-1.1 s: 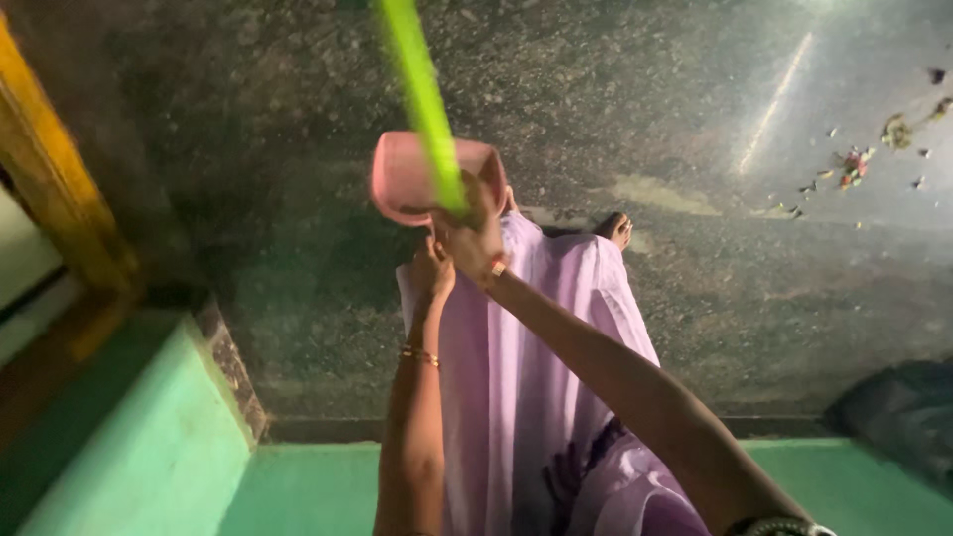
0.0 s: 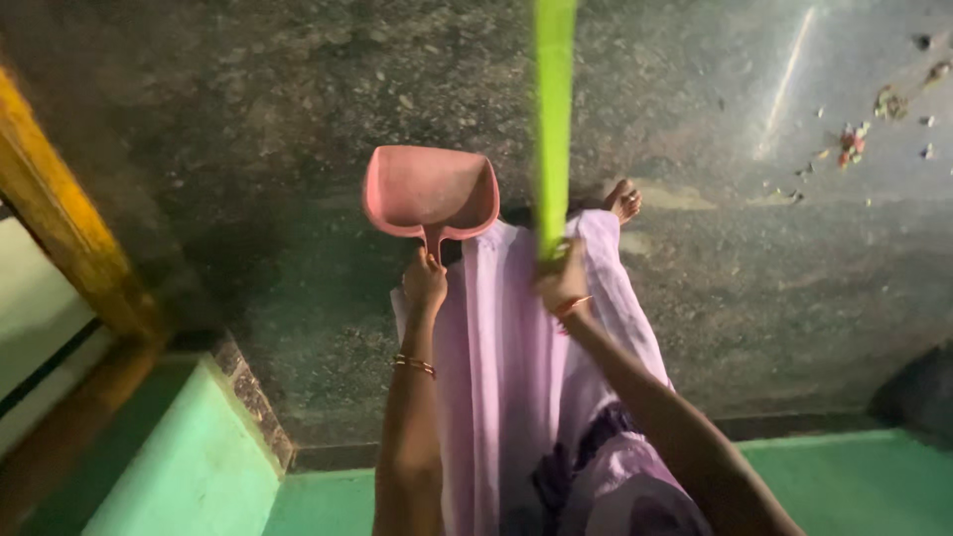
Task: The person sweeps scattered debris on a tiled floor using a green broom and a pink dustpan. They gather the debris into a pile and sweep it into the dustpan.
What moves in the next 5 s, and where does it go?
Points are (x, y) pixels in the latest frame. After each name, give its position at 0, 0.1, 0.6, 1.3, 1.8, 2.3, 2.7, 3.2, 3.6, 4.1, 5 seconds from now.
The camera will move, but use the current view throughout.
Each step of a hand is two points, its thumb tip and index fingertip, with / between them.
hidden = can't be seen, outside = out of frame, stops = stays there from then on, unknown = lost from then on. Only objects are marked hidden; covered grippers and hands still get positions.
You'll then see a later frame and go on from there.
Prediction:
green-handled broom: (554, 97) (450, 121) (730, 83) (621, 149) (926, 157) (647, 202) (849, 143) (671, 68) (739, 67) (470, 13) outside
pink dustpan: (432, 194) (436, 203) (517, 195) (516, 186) (583, 200) (587, 169) (593, 165) (567, 142) (509, 103) (384, 121) (333, 126)
left hand: (436, 260)/(429, 255) (447, 270)/(436, 263) (523, 259)/(512, 247) (538, 260)/(516, 245) (589, 264)/(571, 251) (592, 244)/(582, 237) (593, 239)/(582, 230) (581, 216)/(573, 207) (509, 186)/(495, 166) (419, 192)/(388, 177) (388, 190)/(369, 184)
right hand: (562, 240)/(563, 228) (518, 273)/(525, 251) (725, 198)/(717, 197) (684, 304)/(691, 304) (871, 266)/(878, 276) (703, 320)/(711, 304) (834, 262)/(845, 258) (703, 218)/(705, 208) (718, 178)/(711, 181) (494, 205)/(509, 164) (223, 117)/(251, 92)

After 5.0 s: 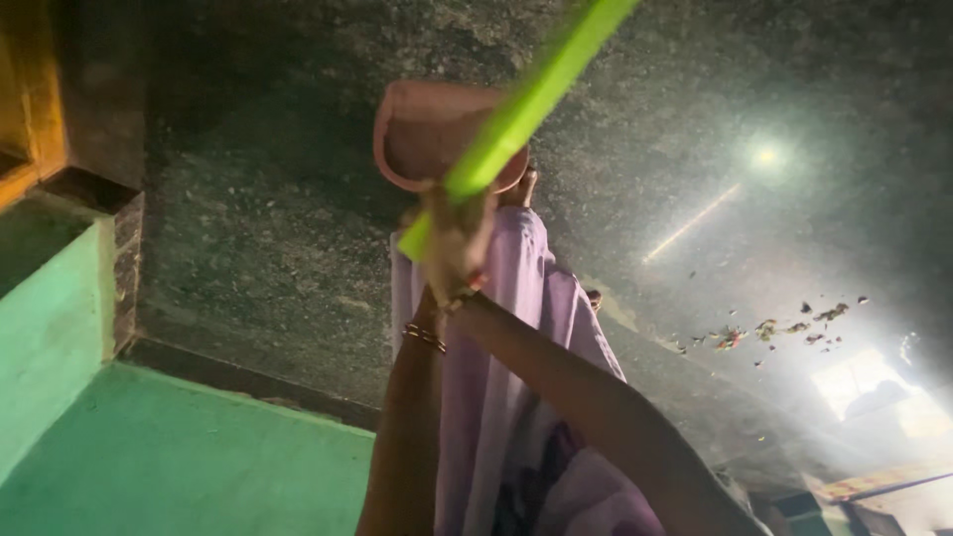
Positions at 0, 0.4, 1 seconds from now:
green-handled broom: (536, 98) (436, 67) (650, 100)
pink dustpan: (439, 137) (408, 149) (487, 104)
left hand: (456, 228)/(438, 207) (434, 223)/(419, 203) (470, 184)/(461, 168)
right hand: (436, 180)/(462, 159) outside/(431, 17) (615, 128)/(604, 137)

